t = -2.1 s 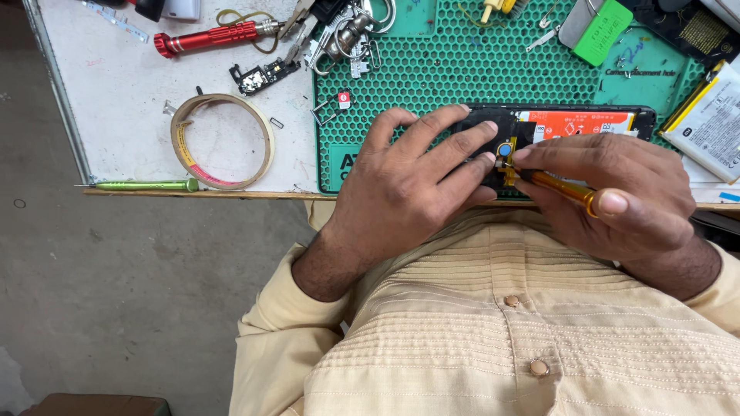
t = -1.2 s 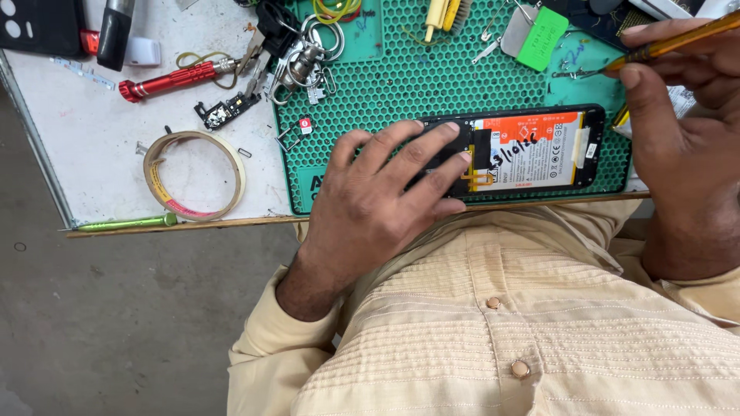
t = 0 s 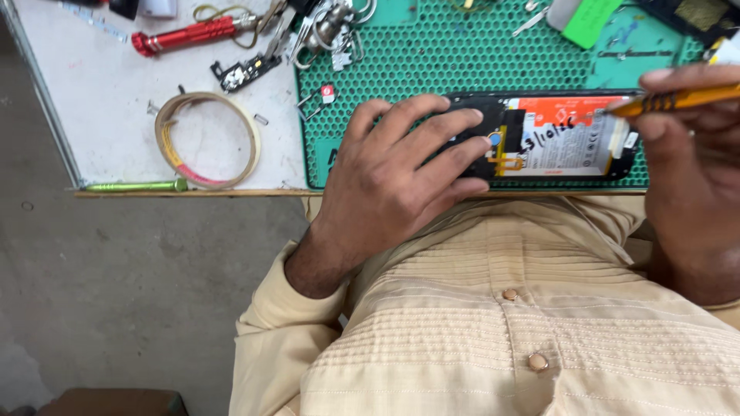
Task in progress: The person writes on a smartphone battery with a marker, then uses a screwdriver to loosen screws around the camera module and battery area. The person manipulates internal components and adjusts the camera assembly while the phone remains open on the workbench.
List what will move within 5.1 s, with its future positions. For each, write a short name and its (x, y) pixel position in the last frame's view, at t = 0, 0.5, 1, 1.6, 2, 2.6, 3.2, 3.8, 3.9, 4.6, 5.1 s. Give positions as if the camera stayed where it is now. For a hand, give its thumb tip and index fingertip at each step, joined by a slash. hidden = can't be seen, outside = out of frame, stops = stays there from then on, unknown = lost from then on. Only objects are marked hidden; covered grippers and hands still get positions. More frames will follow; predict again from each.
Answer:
orange precision screwdriver: (682, 99) (594, 157) (588, 155) (588, 155) (574, 175) (535, 212) (544, 203) (553, 195) (548, 207) (663, 131) outside
left hand: (480, 187)/(478, 140) (469, 166)/(482, 132) (473, 166)/(481, 134) (476, 166)/(481, 132) (475, 165)/(481, 131) (473, 164)/(480, 130) (473, 163)/(481, 130) (475, 162)/(480, 129) (474, 163)/(479, 128) (470, 156)/(477, 126) (487, 165)/(494, 95)
right hand: (643, 121)/(660, 94) (547, 170)/(668, 126) (538, 167)/(654, 130) (543, 172)/(653, 131) (527, 177)/(617, 148) (498, 184)/(525, 172) (506, 198)/(521, 192) (503, 184)/(519, 165) (502, 188)/(520, 186) (604, 146)/(634, 118) (686, 82)/(722, 47)

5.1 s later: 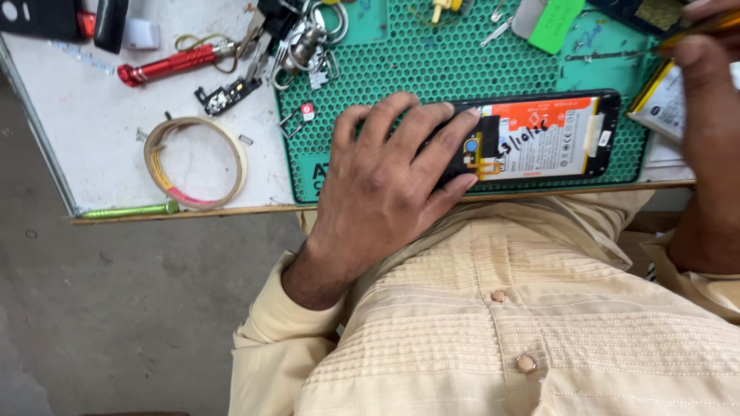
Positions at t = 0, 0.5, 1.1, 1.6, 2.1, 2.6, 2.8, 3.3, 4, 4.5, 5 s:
orange precision screwdriver: (705, 29) (668, 4) outside (626, 38) (517, 31) (518, 30) (514, 28) (517, 28) (473, 76) (481, 62) (472, 69)
left hand: (469, 180)/(468, 114) (479, 212)/(460, 112) (472, 203)/(449, 114) (385, 151)/(412, 136) (424, 163)/(434, 151) (423, 160)/(432, 148) (422, 161)/(431, 148) (424, 161)/(433, 147) (419, 162)/(428, 147) stops
right hand: (657, 87)/(687, 53) (639, 77)/(656, 46) (653, 60)/(657, 33) (602, 59)/(606, 40) (495, 75)/outside (492, 73)/(543, 13) (492, 71)/outside (491, 76)/outside (461, 102)/(479, 43) (456, 93)/(488, 27) (456, 93)/(490, 25)

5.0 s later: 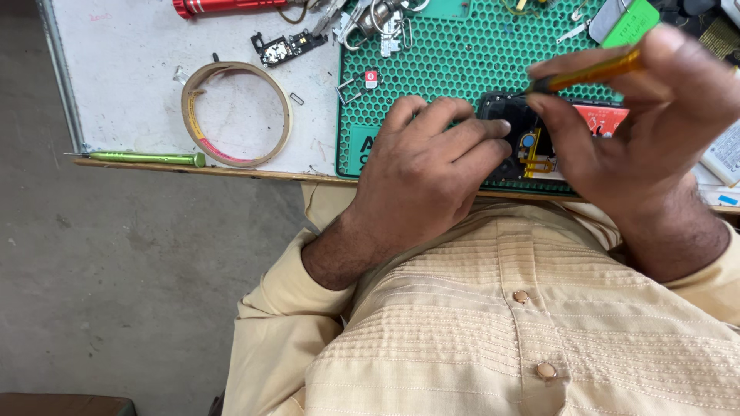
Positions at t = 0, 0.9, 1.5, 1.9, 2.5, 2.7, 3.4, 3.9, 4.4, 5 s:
orange precision screwdriver: (587, 75) (577, 85) (576, 83) (593, 76) outside outside outside outside (623, 36) (609, 35)
left hand: (484, 163)/(499, 147) (482, 161)/(499, 145) (485, 158)/(499, 144) (487, 160)/(502, 144) (488, 138)/(523, 105) (489, 136)/(522, 105) (468, 138)/(509, 101) (448, 124)/(497, 89) (449, 137)/(476, 135) (450, 132)/(478, 129)
right hand: (541, 98)/(657, 31) (536, 107)/(647, 49) (536, 104)/(639, 52) (548, 112)/(644, 54) (732, 81)/outside (713, 86)/(736, 57) (705, 64)/outside (690, 76)/(713, 48) (560, 84)/outside (547, 85)/outside

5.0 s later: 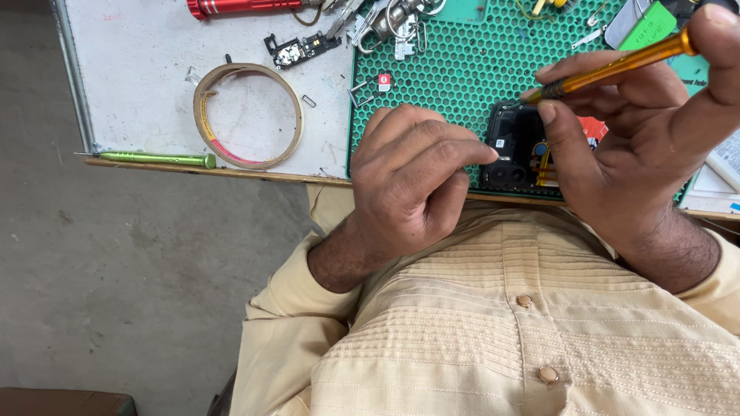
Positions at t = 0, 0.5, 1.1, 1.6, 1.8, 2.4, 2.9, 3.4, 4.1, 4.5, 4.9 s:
orange precision screwdriver: (613, 69) (612, 75) (598, 69) (563, 96) (565, 86) (575, 91) (579, 82) (579, 80) outside outside outside
left hand: (459, 152)/(487, 153) (466, 155)/(490, 149) (502, 175)/(512, 162) (506, 197)/(517, 179) (506, 198)/(518, 181) (508, 199)/(519, 181) (509, 198)/(519, 182) (508, 197)/(517, 181) (475, 143)/(522, 106) (469, 138)/(515, 108) (465, 138)/(513, 107)
right hand: (553, 109)/(689, 38) (552, 107)/(700, 35) (540, 104)/(663, 20) (533, 109)/(626, 51) (537, 106)/(627, 57) (532, 109)/(638, 52) (530, 105)/(623, 61) (534, 107)/(636, 54) outside (736, 69)/outside (712, 74)/outside

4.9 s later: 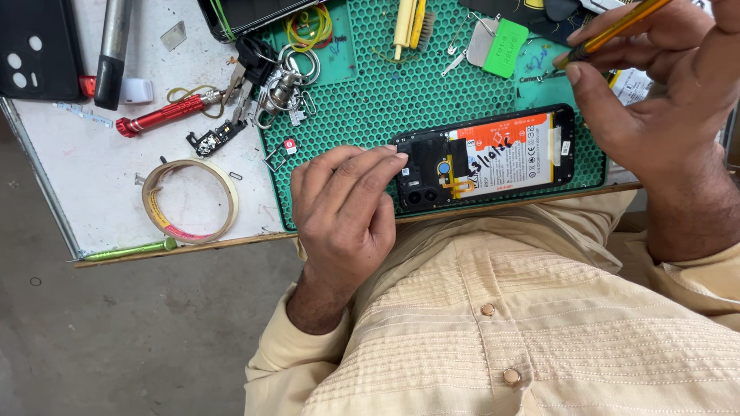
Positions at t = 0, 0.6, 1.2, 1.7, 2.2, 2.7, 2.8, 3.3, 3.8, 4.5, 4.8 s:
orange precision screwdriver: (619, 25) (629, 26) (628, 26) (641, 24) (569, 120) (499, 137) (497, 137) (476, 151) (453, 167) (464, 161) (467, 164)
left hand: (375, 184)/(397, 153) (376, 181)/(399, 153) (378, 180)/(401, 154) (378, 180)/(401, 153) (402, 178)/(412, 152) (400, 165)/(402, 144) (402, 164)/(403, 146) (394, 164)/(404, 139) (397, 164)/(404, 144) stops
right hand: (580, 74)/outside (592, 64)/(640, 24) (592, 70)/(635, 25) (600, 70)/(627, 42) (535, 136)/(544, 118) (473, 154)/(525, 110) (472, 156)/(525, 112) (452, 164)/(471, 135) (440, 172)/(451, 159) (443, 172)/(473, 154) (449, 175)/(478, 167)

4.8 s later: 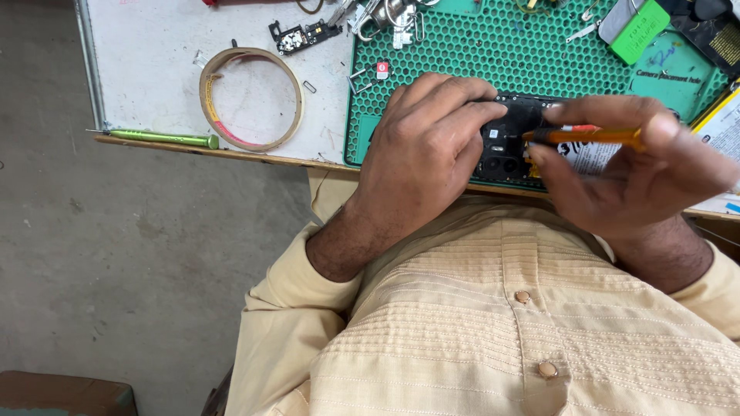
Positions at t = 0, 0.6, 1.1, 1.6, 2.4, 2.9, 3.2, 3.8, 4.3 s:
orange precision screwdriver: (586, 136) (560, 151) (564, 145) (572, 157) outside outside outside (729, 65) (625, 82)
left hand: (475, 130)/(500, 109) (476, 130)/(500, 107) (476, 131)/(500, 106) (476, 130)/(500, 106) (460, 120)/(487, 95) (458, 120)/(486, 95) (458, 120)/(487, 92) (443, 135)/(468, 113) (459, 140)/(458, 126)
right hand: (534, 151)/(638, 132) (524, 152)/(609, 134) (516, 148)/(617, 139) (533, 152)/(618, 135) (732, 82)/outside (707, 73)/outside (717, 79)/outside (708, 98)/(716, 76) (574, 113)/(633, 65)

